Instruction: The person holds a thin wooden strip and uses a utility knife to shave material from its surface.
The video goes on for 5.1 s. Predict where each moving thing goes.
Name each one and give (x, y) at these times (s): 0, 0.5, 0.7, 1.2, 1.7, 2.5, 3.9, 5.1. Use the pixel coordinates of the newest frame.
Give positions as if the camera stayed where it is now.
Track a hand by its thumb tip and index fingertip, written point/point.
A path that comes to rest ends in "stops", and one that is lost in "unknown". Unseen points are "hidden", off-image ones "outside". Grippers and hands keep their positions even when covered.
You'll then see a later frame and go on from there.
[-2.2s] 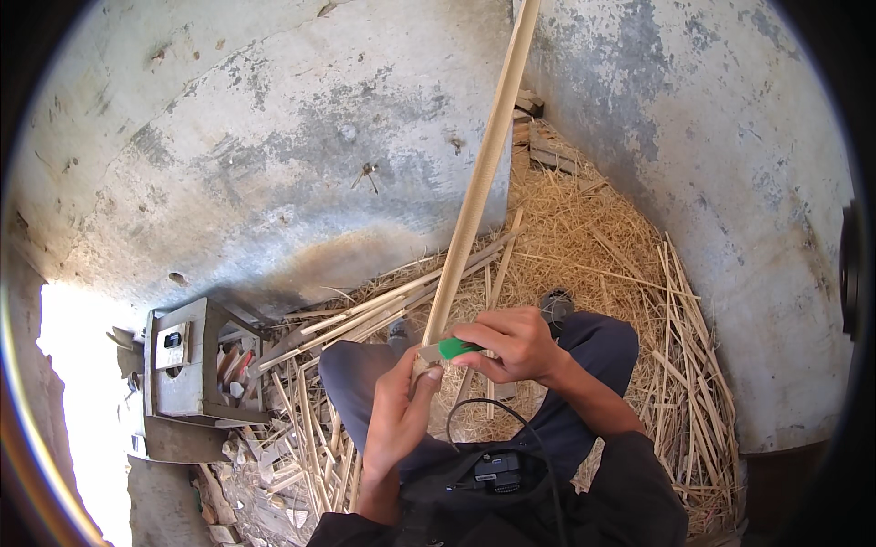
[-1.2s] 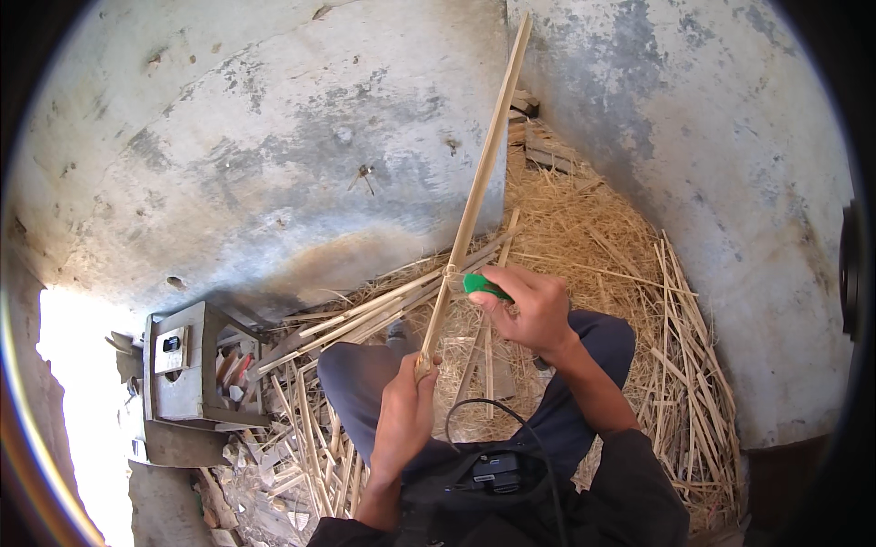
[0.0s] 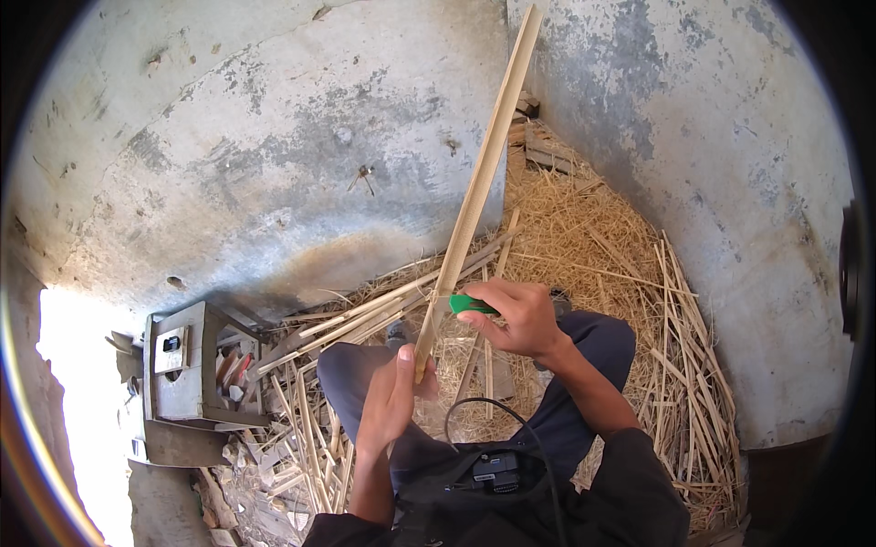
long pale wooden strip: (479, 189) (486, 184) (486, 189) (480, 196) (478, 205) (480, 255) (480, 283) (475, 284)
green utility knife: (467, 304) (464, 312) (466, 308) (468, 309) (465, 307) (521, 231) (537, 239) (498, 291)
left hand: (400, 346)/(432, 366) (418, 345)/(429, 368) (420, 353)/(427, 371) (423, 362)/(425, 376) (418, 368)/(417, 380) (414, 397)/(408, 406) (411, 406)/(415, 419) (430, 358)/(440, 380)
right hand: (460, 316)/(469, 293) (457, 324)/(464, 301) (458, 323)/(466, 296) (461, 320)/(470, 297) (457, 320)/(468, 298) (508, 239)/(515, 230) (507, 238)/(503, 246) (483, 306)/(495, 284)

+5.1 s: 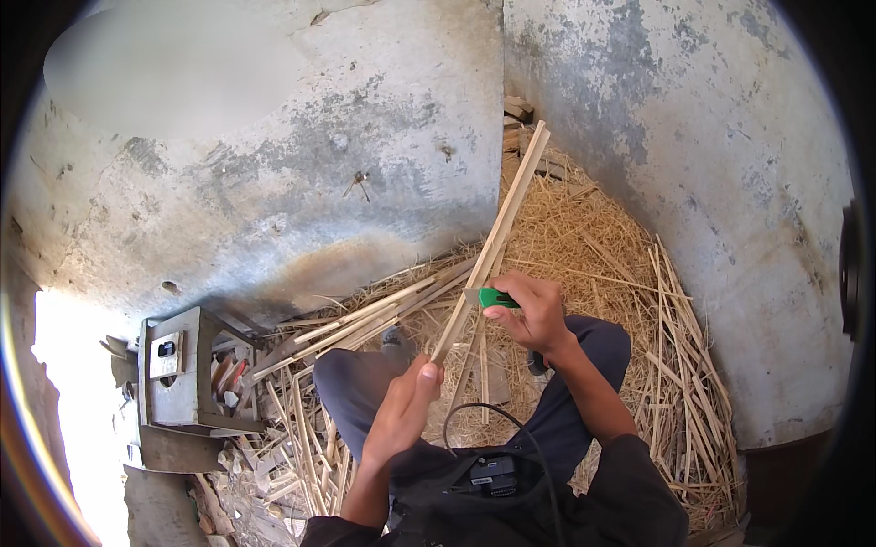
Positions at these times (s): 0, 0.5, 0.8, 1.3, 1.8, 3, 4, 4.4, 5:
long pale wooden strip: (471, 290) (470, 289) (470, 288) (466, 291) (463, 301) (465, 334) (458, 304) (474, 306) (476, 303)
green utility knife: (494, 297) (486, 308) (489, 304) (484, 305) (494, 289) (543, 223) (491, 327) (499, 316) (502, 311)
left hand: (427, 363)/(437, 385) (423, 362)/(436, 388) (424, 362)/(439, 390) (420, 366)/(435, 394) (419, 376)/(434, 402) (414, 401)/(425, 428) (418, 388)/(425, 403) (427, 395)/(429, 405) (431, 399)/(434, 407)
right hand: (480, 311)/(491, 289) (472, 324)/(482, 296) (473, 319)/(487, 294) (469, 318)/(485, 292) (478, 301)/(494, 284) (531, 225)/(539, 220) (477, 338)/(486, 315) (483, 326)/(493, 303) (486, 321)/(498, 301)

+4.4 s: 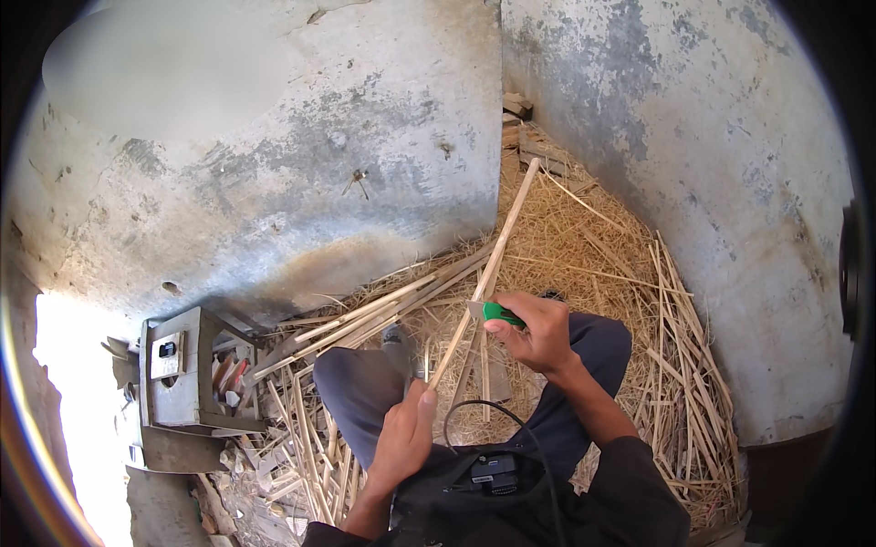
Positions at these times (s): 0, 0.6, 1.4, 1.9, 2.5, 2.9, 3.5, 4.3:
long pale wooden strip: (474, 304) (475, 300) (472, 307) (473, 322) (438, 327) (445, 297) (473, 305) (451, 261)
green utility knife: (498, 313) (501, 309) (508, 297) (546, 238) (595, 208) (540, 263) (529, 269) (489, 327)
left hand: (427, 393)/(429, 404) (431, 397)/(433, 405) (430, 397)/(432, 407) (428, 406)/(430, 414) (400, 403)/(413, 424) (404, 376)/(430, 409) (437, 394)/(444, 392) (425, 387)/(429, 391)
right hand: (482, 324)/(493, 300) (485, 319)/(498, 298) (496, 302)/(510, 284) (528, 244)/(537, 232) (582, 208)/(588, 209) (516, 265)/(501, 253) (488, 279)/(485, 280) (477, 335)/(481, 311)

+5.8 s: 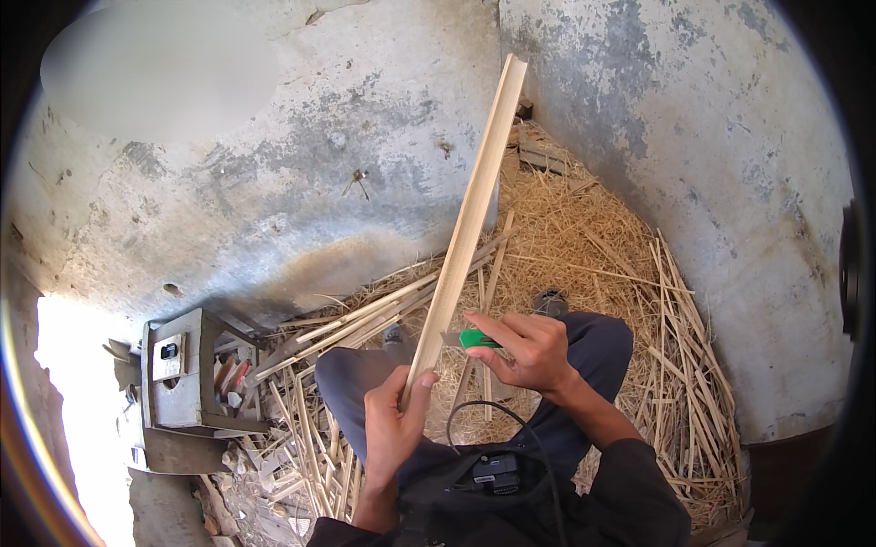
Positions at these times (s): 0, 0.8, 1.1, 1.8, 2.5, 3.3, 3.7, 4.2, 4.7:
long pale wooden strip: (461, 250) (477, 277) (474, 296) (484, 267) (478, 269) (479, 306) (480, 295) (477, 295) (476, 301)
green utility knife: (476, 339) (531, 268) (549, 271) (482, 355) (482, 352) (533, 281) (528, 291) (523, 296) (514, 307)
left hand: (427, 376)/(431, 378) (432, 397)/(432, 399) (430, 410)/(432, 411) (436, 394)/(447, 392) (443, 396)/(451, 384) (444, 418)/(446, 405) (439, 417)/(439, 416) (451, 379)/(444, 351) (452, 374)/(445, 346)
right hand: (468, 353)/(470, 314) (526, 273)/(531, 251) (537, 274)/(539, 260) (467, 369)/(475, 343) (467, 364)/(480, 341) (515, 294)/(527, 280) (514, 297)/(524, 281) (507, 307)/(518, 286) (499, 318)/(510, 296)

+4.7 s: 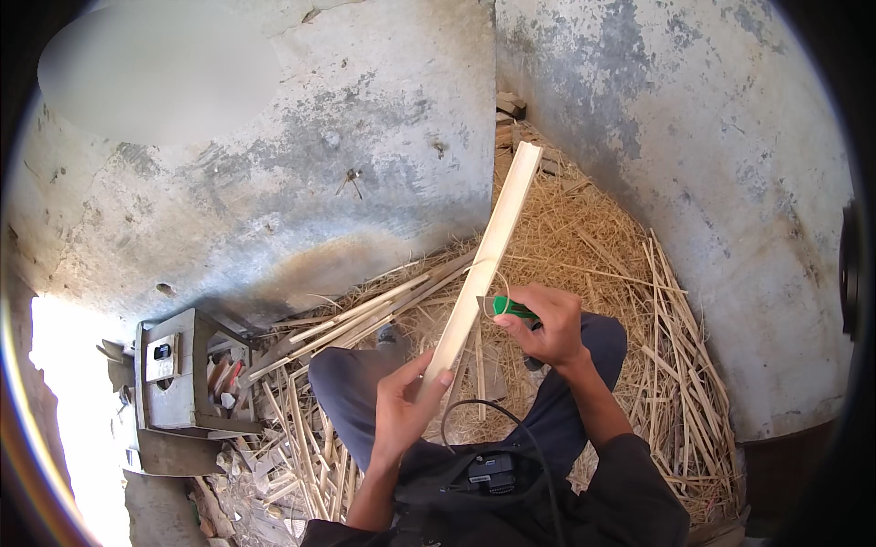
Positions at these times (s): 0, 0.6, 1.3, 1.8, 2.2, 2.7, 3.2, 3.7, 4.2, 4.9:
long pale wooden strip: (469, 301) (468, 313) (464, 316) (472, 321) (468, 326) (470, 330) (479, 342) (457, 315) (473, 311) (497, 302)
green utility knife: (508, 306) (533, 280) (518, 306) (533, 288) (530, 283) (546, 260) (596, 213) (551, 270) (529, 276) (557, 269)
left hand: (446, 374)/(438, 346) (441, 397)/(434, 370) (436, 397)/(427, 371) (439, 405)/(430, 377) (438, 410)/(431, 379) (438, 416)/(430, 383) (438, 424)/(434, 395) (432, 389)/(418, 368) (448, 389)/(430, 352) (438, 417)/(437, 412)
right hand: (493, 317)/(503, 296) (518, 283)/(526, 269) (505, 314)/(513, 296) (514, 298)/(525, 282) (516, 291)/(527, 274) (533, 264)/(542, 251) (581, 213)/(583, 211) (529, 272)/(528, 263) (495, 291)/(489, 284) (520, 271)/(518, 264)

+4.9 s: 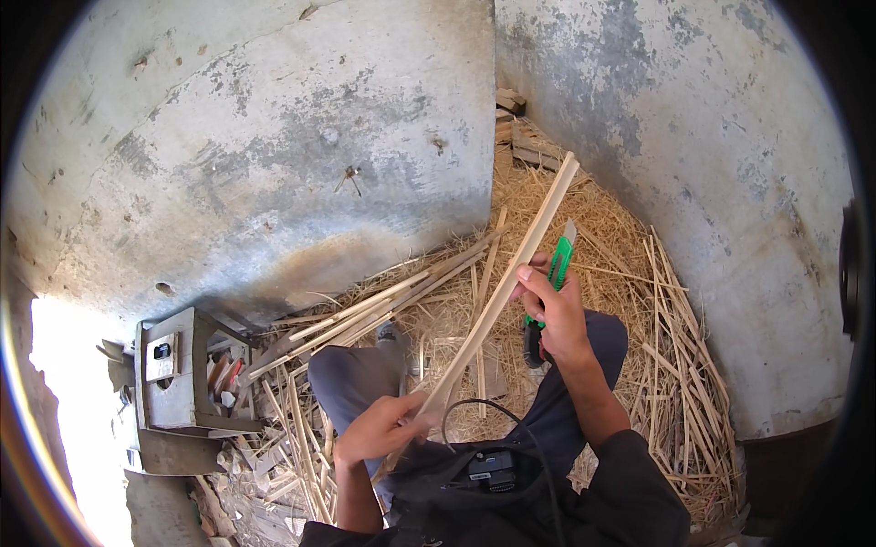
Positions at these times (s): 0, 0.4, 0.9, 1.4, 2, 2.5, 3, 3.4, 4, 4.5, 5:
long pale wooden strip: (498, 299) (489, 281) (474, 248) (474, 248) (471, 247) (469, 251) (465, 266) (470, 274) (484, 305) (501, 328) (461, 290)
green utility knife: (558, 267) (525, 295) (470, 356) (471, 363) (469, 362) (471, 362) (489, 326) (507, 307) (559, 246) (603, 200) (527, 289)
left hand: (438, 416)/(437, 410) (423, 381)/(426, 402) (427, 367)/(430, 373) (425, 367)/(435, 393) (422, 368)/(432, 400) (422, 372)/(430, 407) (416, 378)/(425, 408) (419, 382)/(427, 414) (429, 403)/(427, 432) (429, 421)/(424, 449) (422, 386)/(428, 406)
right hand: (521, 269)/(519, 261) (517, 306)/(511, 291) (459, 368)/(460, 344) (458, 374)/(463, 349) (459, 372)/(464, 347) (459, 370)/(466, 346) (476, 339)/(485, 313) (489, 317)/(498, 293) (546, 248)/(554, 237) (594, 194)/(596, 194) (516, 295)/(518, 278)

